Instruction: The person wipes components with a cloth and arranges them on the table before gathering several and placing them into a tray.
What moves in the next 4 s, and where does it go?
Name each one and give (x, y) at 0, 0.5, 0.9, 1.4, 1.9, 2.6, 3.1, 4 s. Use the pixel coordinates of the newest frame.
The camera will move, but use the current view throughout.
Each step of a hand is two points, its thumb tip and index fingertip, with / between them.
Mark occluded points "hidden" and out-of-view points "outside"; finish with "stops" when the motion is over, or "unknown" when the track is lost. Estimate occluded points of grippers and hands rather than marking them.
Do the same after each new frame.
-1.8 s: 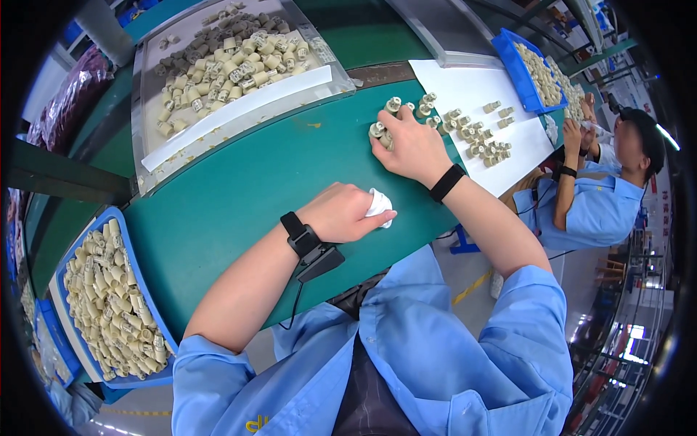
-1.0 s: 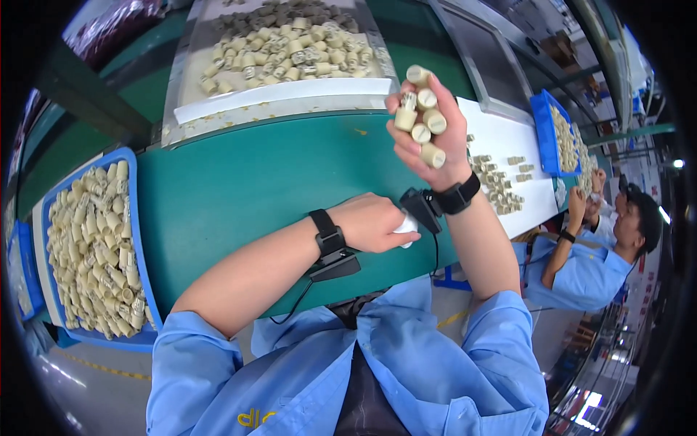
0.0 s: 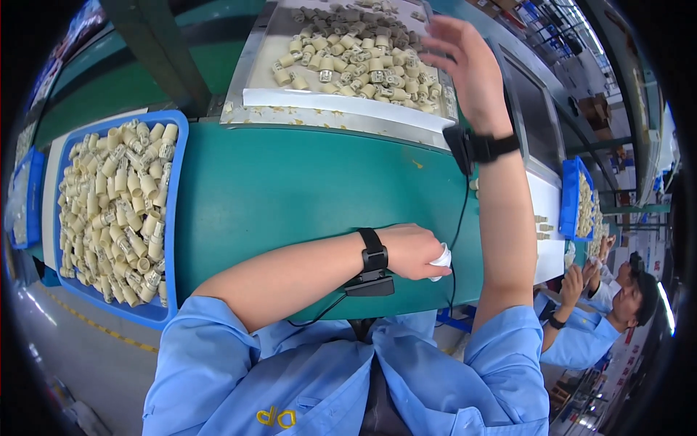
white cloth: (441, 259) (431, 255) (429, 256) (430, 257) (428, 257) (435, 260) (442, 257) (425, 252)
bunch of cream plastic components: (519, 208) (519, 208) (519, 208) (507, 200) (530, 197) (538, 181) (453, 43) hidden
left hand: (446, 272)/(420, 268) (438, 269)/(422, 269) (438, 268)/(424, 270) (438, 269)/(424, 270) (432, 268)/(420, 268) (441, 270)/(423, 262) (450, 269)/(425, 265) (431, 268)/(420, 266)
right hand: (465, 26)/(435, 23) (469, 201)/(470, 181) (481, 197)/(506, 182) (468, 182)/(490, 173) (498, 172)/(496, 176) (540, 151)/(527, 152) (475, 19)/(451, 24) (494, 186)/(474, 178)

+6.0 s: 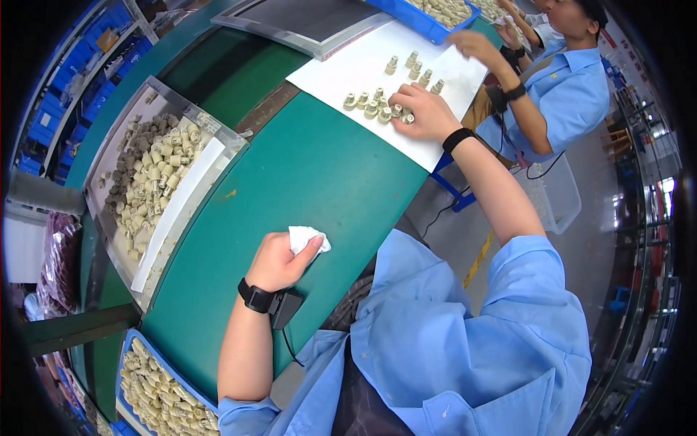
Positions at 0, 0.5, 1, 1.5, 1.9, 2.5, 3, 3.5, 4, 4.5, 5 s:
white cloth: hidden (309, 235) (310, 233) (325, 224) (324, 222) (311, 234) (310, 235) (323, 224) (322, 223) (322, 223) (322, 229)
bunch of cream plastic components: (402, 112) (426, 96) (413, 100) (205, 137) hidden hidden hidden hidden hidden hidden hidden
bunch of cream plastic components: (367, 104) (367, 104) (367, 104) (367, 104) (367, 104) (367, 104) (354, 103) (348, 93) (170, 128) hidden hidden
right hand: (396, 119)/(394, 103) (415, 94)/(419, 88) (434, 62)/(406, 70) (194, 109)/(193, 130) (115, 103)/(141, 102) (300, 207)/(284, 201) (351, 108)/(354, 81) (333, 103)/(342, 92) (150, 135)/(162, 133) (143, 111)/(146, 111) (244, 121)/(239, 123)

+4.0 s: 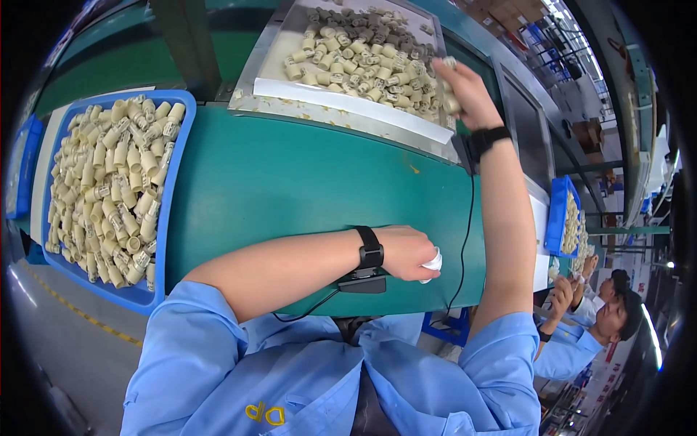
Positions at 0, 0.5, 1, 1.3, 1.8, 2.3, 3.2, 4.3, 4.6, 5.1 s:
white cloth: (432, 263) (432, 262) (422, 263) (416, 262) (411, 260) (412, 257) (422, 263) (416, 262) (414, 259) (409, 259)
cream plastic component: hidden hidden (518, 240) (518, 240) (518, 240) (513, 237) (461, 187) stops
left hand: (438, 274)/(417, 270) (436, 274)/(418, 274) (425, 276)/(409, 277) (419, 276)/(409, 276) (415, 271)/(409, 272) (415, 269)/(408, 271) (425, 274)/(403, 270) (417, 273)/(404, 271) (419, 272)/(405, 270) (413, 269)/(403, 270)
right hand: (437, 64)/(433, 71) (474, 63)/(460, 57) (467, 153)/(463, 148) (473, 152)/(467, 148) (523, 194)/(517, 191) (526, 234)/(513, 234) (474, 171)/(455, 182) (469, 173)/(455, 181) (486, 187)/(469, 191) (507, 276)/(500, 276)

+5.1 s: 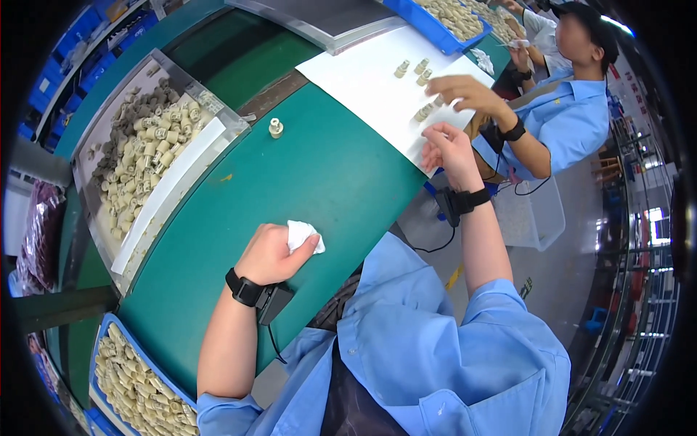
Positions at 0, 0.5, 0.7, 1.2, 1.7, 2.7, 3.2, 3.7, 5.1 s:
cream plastic component: (424, 112) (422, 113) (421, 114) (370, 120) (288, 115) stops
cream plastic component: hidden (442, 98) (442, 98) (442, 98) (442, 98) (442, 98) (359, 105) (304, 103) (302, 106)
right hand: (426, 126)/(423, 131) (427, 97)/(423, 111) (425, 98)/(423, 111) (373, 102)/(370, 117) (286, 103)/(290, 113) (456, 91)/(456, 99) (369, 87)/(361, 99) (300, 88)/(306, 101) (295, 92)/(305, 104)

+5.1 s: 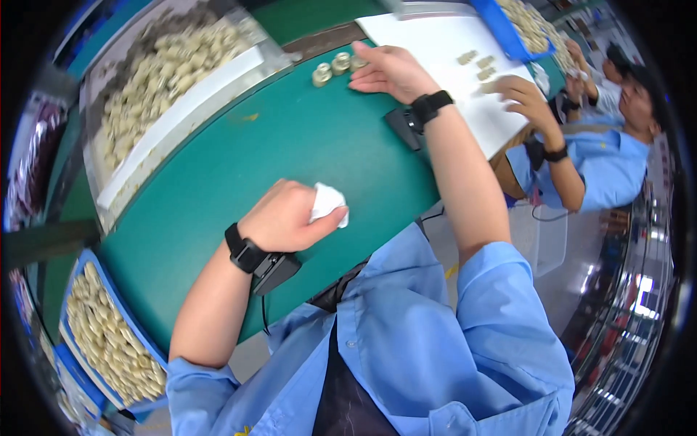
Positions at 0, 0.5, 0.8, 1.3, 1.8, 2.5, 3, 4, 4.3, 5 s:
cream plastic component: hidden (474, 93) (474, 93) (472, 93) (473, 92) (383, 62) (372, 56) stops
cream plastic component: (493, 87) (493, 87) (493, 87) (493, 87) (493, 87) (493, 87) (493, 87) (487, 91) (411, 74) (395, 77)
right hand: (355, 45)/(358, 61) (490, 99)/(480, 113) (485, 77)/(478, 96) (480, 79)/(474, 95) (481, 81)/(473, 94) (389, 47)/(386, 58) (367, 41)/(368, 55) (496, 80)/(479, 85) (422, 54)/(403, 72) (395, 55)/(388, 76)

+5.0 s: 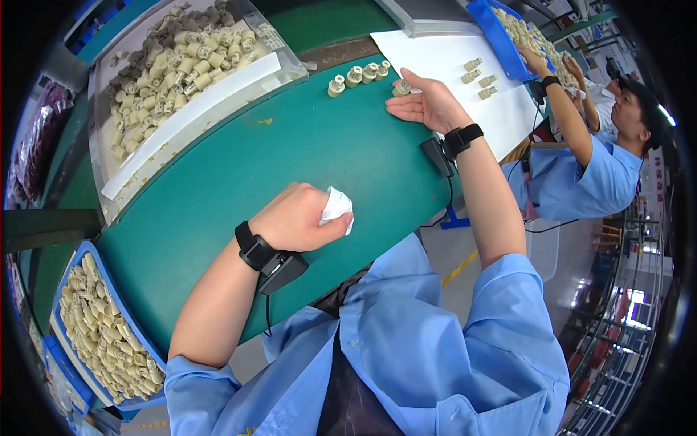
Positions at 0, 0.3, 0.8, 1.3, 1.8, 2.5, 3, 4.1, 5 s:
white cloth: (338, 207) (336, 204) (338, 202) (339, 200) (341, 197) (341, 186) (340, 189) (328, 189) (332, 193)
cream plastic component: (402, 88) (401, 86) (397, 70) stops
cream plastic component: (487, 93) (487, 93) (487, 93) (487, 93) (453, 90) (397, 96) (396, 102) (385, 86) (386, 87)
left hand: (348, 218)/(336, 222) (346, 217)/(335, 221) (348, 215)/(345, 215) (349, 220)/(356, 200) (336, 209)/(357, 198) (335, 198)/(351, 199) (344, 204)/(339, 206) (336, 203)/(345, 185) (341, 209)/(352, 191)
right hand: (403, 68)/(395, 87) (401, 68)/(396, 81) (400, 53)/(395, 65) (501, 75)/(492, 84) (466, 75)/(441, 84) (399, 79)/(387, 97) (396, 80)/(388, 98) (394, 68)/(390, 93) (488, 68)/(485, 85)

